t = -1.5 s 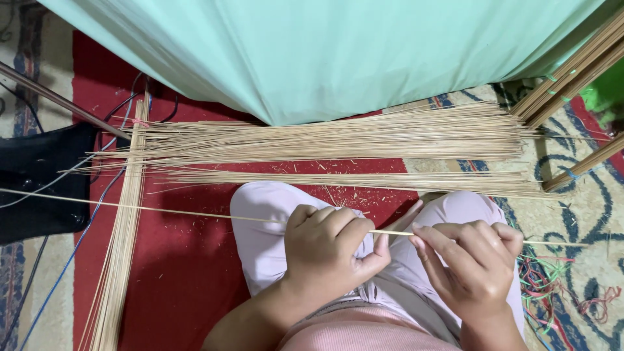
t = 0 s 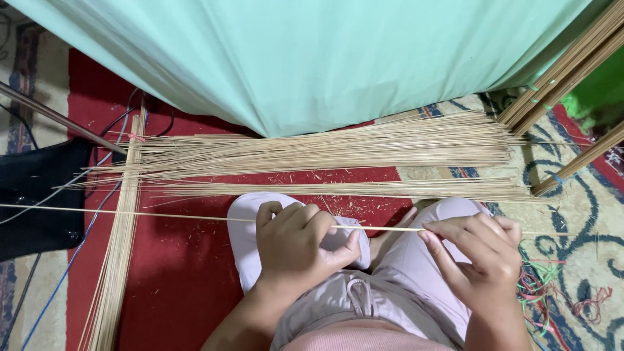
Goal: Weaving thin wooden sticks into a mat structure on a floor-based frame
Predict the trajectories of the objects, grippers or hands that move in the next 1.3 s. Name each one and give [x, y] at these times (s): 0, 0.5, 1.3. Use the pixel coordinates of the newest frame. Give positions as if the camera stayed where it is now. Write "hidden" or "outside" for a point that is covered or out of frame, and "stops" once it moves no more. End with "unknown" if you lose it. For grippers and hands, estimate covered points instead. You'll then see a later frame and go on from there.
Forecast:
thin wooden stick: [297, 223] [287, 225] [282, 222]

